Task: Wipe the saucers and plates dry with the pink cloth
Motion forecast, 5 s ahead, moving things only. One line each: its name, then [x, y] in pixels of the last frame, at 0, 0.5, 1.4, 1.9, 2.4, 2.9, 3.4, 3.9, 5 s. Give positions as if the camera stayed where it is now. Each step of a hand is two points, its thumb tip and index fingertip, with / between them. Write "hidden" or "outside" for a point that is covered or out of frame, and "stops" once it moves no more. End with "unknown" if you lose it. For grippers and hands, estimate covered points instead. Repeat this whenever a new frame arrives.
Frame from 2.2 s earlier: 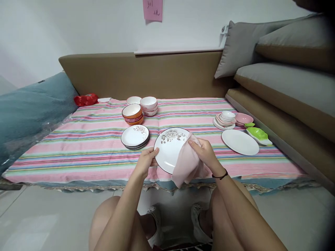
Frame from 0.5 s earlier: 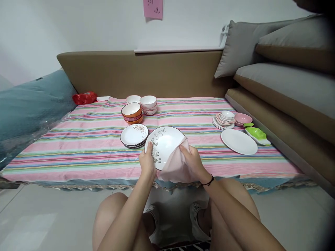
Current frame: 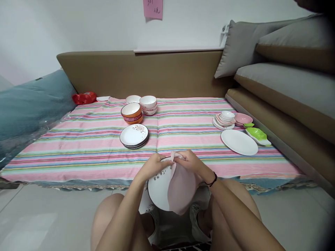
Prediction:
large white floral plate: [170, 185] [162, 144] [167, 144] [175, 155] [174, 187] [168, 154] [174, 145] [172, 165] [176, 153]
pink cloth: [182, 186] [174, 166] [183, 163] [198, 163] [191, 184] [185, 165] [193, 160] stops
left hand: [174, 160]/[164, 166] [148, 139]/[150, 141] [156, 141]/[155, 140] [161, 141]/[164, 143] [175, 160]/[173, 167] [156, 142]/[158, 144] [159, 141]/[163, 141] [168, 151]/[166, 153] [166, 143]/[167, 145]
right hand: [174, 155]/[179, 161] [177, 147]/[178, 152] [182, 143]/[186, 151] [190, 143]/[192, 149] [175, 162]/[188, 163] [181, 143]/[183, 148] [186, 140]/[183, 140] [180, 150]/[175, 146] [189, 141]/[183, 135]

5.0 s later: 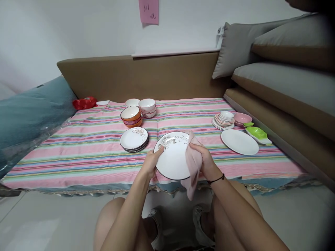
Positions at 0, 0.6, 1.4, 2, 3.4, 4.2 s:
large white floral plate: [176, 155] [177, 143] [172, 146] [178, 160] [179, 162] [176, 144]
pink cloth: [193, 165] [190, 160] [187, 167] [193, 160] [203, 167] [189, 163]
left hand: [166, 146]/[167, 147] [165, 143]/[168, 145] [157, 142]/[161, 142] [169, 147]/[167, 155] [166, 146]/[168, 149] [165, 145]/[167, 146]
right hand: [189, 144]/[183, 138] [190, 139]/[190, 138] [188, 140]/[188, 138] [187, 142]/[192, 147] [195, 139]/[181, 143] [190, 139]/[189, 136]

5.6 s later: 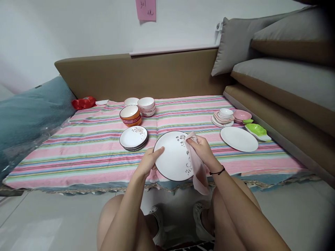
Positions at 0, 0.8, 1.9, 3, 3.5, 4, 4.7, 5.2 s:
large white floral plate: [176, 155] [176, 149] [178, 149] [175, 152] [165, 143] [175, 155] [174, 146] [190, 158]
pink cloth: [198, 166] [191, 168] [178, 155] [181, 163] [183, 163] [185, 164] hidden hidden
left hand: [165, 148]/[163, 154] [164, 144]/[164, 145] [168, 147]/[169, 150] [162, 144]/[160, 156] [152, 142]/[155, 144] [164, 145]/[165, 154] [158, 142]/[161, 143] [169, 147]/[174, 151]
right hand: [187, 138]/[188, 142] [191, 136]/[198, 144] [172, 154]/[169, 144] [180, 139]/[179, 136] unknown

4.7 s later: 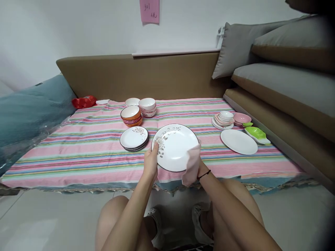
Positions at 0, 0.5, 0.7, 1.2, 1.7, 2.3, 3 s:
large white floral plate: [175, 147] [191, 160] [163, 144] [161, 145] [186, 138] [242, 138] [242, 138]
left hand: [160, 143]/[163, 144] [171, 148]/[175, 152] [145, 142]/[149, 141] [144, 142]/[147, 142] [164, 142]/[166, 139] [161, 143]/[163, 143] [163, 142]/[164, 144]

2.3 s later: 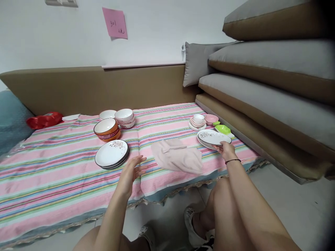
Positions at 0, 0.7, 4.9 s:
large white floral plate: [214, 138] [214, 138] [179, 168]
left hand: [140, 157]/[143, 156] [141, 156]/[144, 156] [106, 175]/[107, 173]
right hand: [220, 143]/[220, 141] [219, 144]/[219, 142] [136, 187]/[130, 191]

